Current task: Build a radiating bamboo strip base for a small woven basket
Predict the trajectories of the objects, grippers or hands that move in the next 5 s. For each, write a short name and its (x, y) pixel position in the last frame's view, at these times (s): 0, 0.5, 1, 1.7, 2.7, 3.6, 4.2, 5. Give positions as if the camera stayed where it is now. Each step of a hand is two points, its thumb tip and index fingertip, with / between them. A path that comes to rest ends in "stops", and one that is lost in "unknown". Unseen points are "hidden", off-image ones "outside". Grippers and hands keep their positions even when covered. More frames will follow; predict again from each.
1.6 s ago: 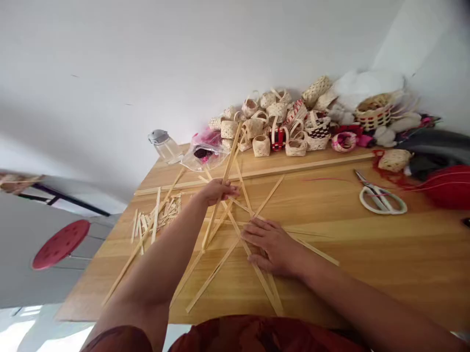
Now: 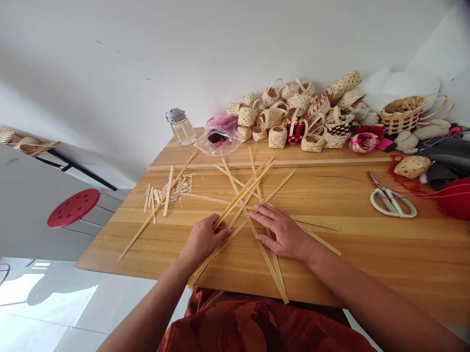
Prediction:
bundle of long bamboo strips: (219, 222) (212, 228) (213, 229) (211, 231) (194, 247) (191, 246) (195, 247) (195, 248)
left hand: (228, 229)/(222, 230) (223, 238)/(213, 238) (223, 241)/(212, 240) (221, 239)/(213, 240) (197, 257)/(194, 257) (197, 256)/(192, 258) (202, 259)/(194, 260) (206, 261)/(195, 261)
right hand: (258, 237)/(250, 213) (275, 212)/(268, 206) (262, 229)/(257, 213) (262, 231)/(257, 217) (263, 226)/(260, 208) (261, 225)/(261, 204) stops

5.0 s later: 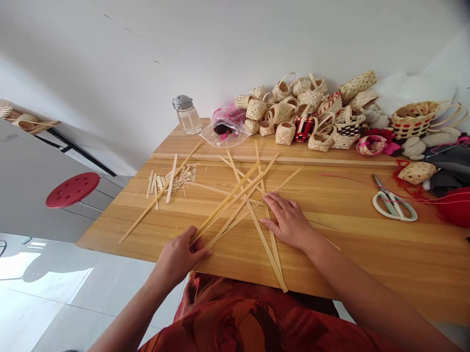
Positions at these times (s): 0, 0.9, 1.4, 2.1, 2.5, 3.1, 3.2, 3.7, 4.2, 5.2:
bundle of long bamboo strips: (197, 236) (192, 239) (188, 242) (193, 240) (193, 237) (191, 239) (191, 238) (186, 238) (178, 237) (176, 228)
left hand: (207, 249)/(197, 248) (200, 254)/(190, 253) (197, 255)/(187, 256) (202, 251)/(192, 249) (201, 247)/(192, 247) (198, 240)/(194, 240) (198, 239)/(195, 241) (195, 235)/(192, 240) (191, 237)/(182, 240) (182, 233)/(178, 232)
right hand: (263, 218)/(262, 197) (265, 219)/(260, 206) (266, 209)/(269, 189) stops

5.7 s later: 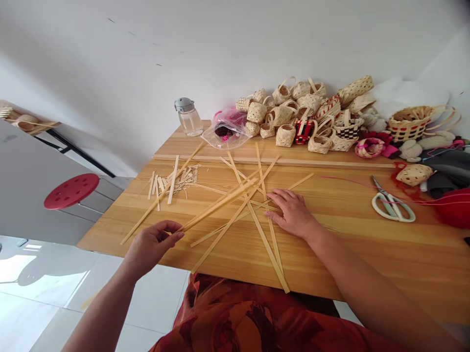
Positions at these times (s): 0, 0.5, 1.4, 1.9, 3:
bundle of long bamboo strips: (182, 229) (182, 231) (190, 234) (181, 242) (191, 248)
left hand: (186, 233)/(181, 232) (189, 236)/(183, 236) (200, 236)/(192, 242) (196, 255)/(187, 265) (202, 260)/(196, 264)
right hand: (266, 211)/(267, 195) (270, 205)/(270, 192) (293, 190)/(285, 190) (302, 186)/(292, 185) (269, 211)/(264, 198)

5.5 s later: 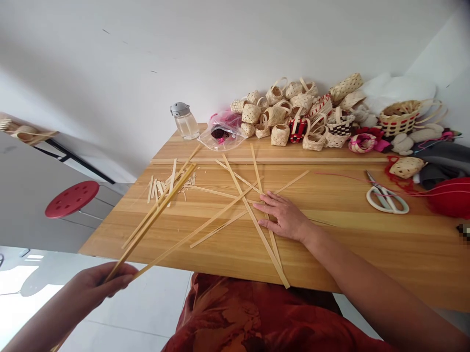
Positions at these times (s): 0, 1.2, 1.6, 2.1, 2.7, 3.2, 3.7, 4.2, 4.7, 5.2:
bundle of long bamboo strips: (123, 259) (172, 256) (170, 258) (169, 259) (167, 267) (171, 262) (161, 254) (214, 218) (242, 216) (242, 221)
long flat bamboo strip: (198, 230) (226, 213) (226, 214) (226, 215) (222, 220) (222, 220) (221, 221) (221, 221) (242, 197) (237, 200)
left hand: (144, 267)/(139, 270) (186, 261)/(177, 269) (184, 262)/(177, 270) (183, 263)/(176, 273) (180, 273)/(173, 280) (185, 268)/(177, 276) (170, 257)/(152, 277) (210, 222)/(217, 221) (234, 215)/(246, 208) (231, 221)/(245, 212)
right hand: (260, 222)/(254, 205) (260, 221)/(254, 205) (260, 222)/(254, 206) (260, 221)/(253, 207) (260, 222)/(248, 213) (259, 222)/(247, 213) (265, 215)/(255, 205) (258, 228)/(251, 211) (252, 234)/(248, 215) (253, 235)/(246, 218)

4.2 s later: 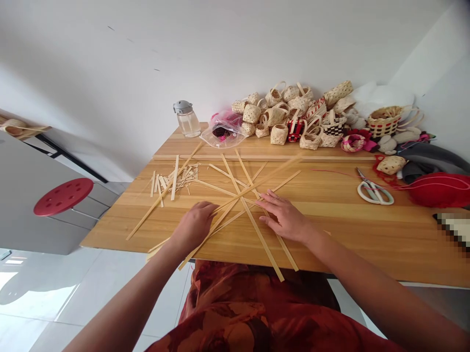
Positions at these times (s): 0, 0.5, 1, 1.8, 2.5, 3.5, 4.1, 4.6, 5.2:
bundle of long bamboo strips: (220, 208) (245, 209) (245, 213) (225, 214) (229, 212) (229, 210) (229, 212) (228, 218) (229, 221)
long flat bamboo strip: (227, 211) (245, 190) (240, 194) (232, 205) (234, 205) hidden hidden (234, 213) (239, 207)
long flat bamboo strip: (245, 210) (245, 210) (245, 210) (241, 217) (241, 218) (236, 224) (238, 224) (239, 224) (242, 220)
left hand: (217, 211)/(223, 212) (237, 208)/(249, 201) (235, 213)/(247, 205) (223, 220)/(225, 217) (225, 220)/(229, 215) (228, 218)/(229, 214) (229, 220)/(229, 219) (230, 222)/(230, 219) (230, 222)/(232, 216)
right hand: (262, 218)/(254, 202) (256, 224)/(251, 207) (256, 225)/(249, 210) (252, 227)/(245, 212) (253, 230)/(245, 214) (252, 232)/(243, 216) (252, 234)/(242, 218) stops

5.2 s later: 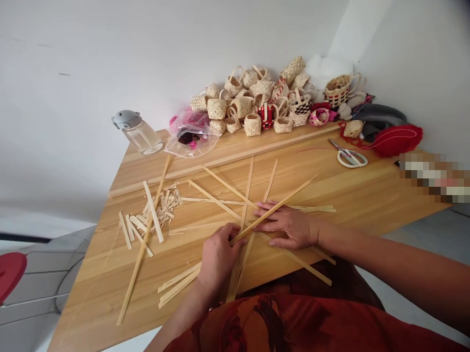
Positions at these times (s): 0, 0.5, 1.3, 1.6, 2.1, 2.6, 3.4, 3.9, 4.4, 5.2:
bundle of long bamboo strips: (239, 238) (238, 228) (239, 227) (239, 229) (199, 278) (231, 280) (243, 282) (249, 283) (225, 304) (197, 342)
long flat bamboo strip: hidden hidden hidden hidden hidden hidden hidden (258, 277) (260, 292) (267, 265)
long flat bamboo strip: (243, 217) hidden hidden hidden (243, 229) stops
left hand: (241, 239)/(240, 231) (239, 231)/(237, 230) (242, 232)/(239, 234) (243, 233)/(237, 233) (200, 291)/(194, 282) (230, 292)/(224, 293) (249, 289)/(242, 288) (252, 287)/(245, 287) (240, 308)/(236, 322) outside
right hand: (271, 244)/(253, 228) (272, 242)/(254, 227) (273, 240)/(256, 227) (273, 241)/(256, 227) (273, 231)/(257, 221) (277, 240)/(269, 237) (271, 236)/(269, 238) (272, 250)/(264, 245) (276, 247)/(270, 248) (276, 247)/(278, 244)

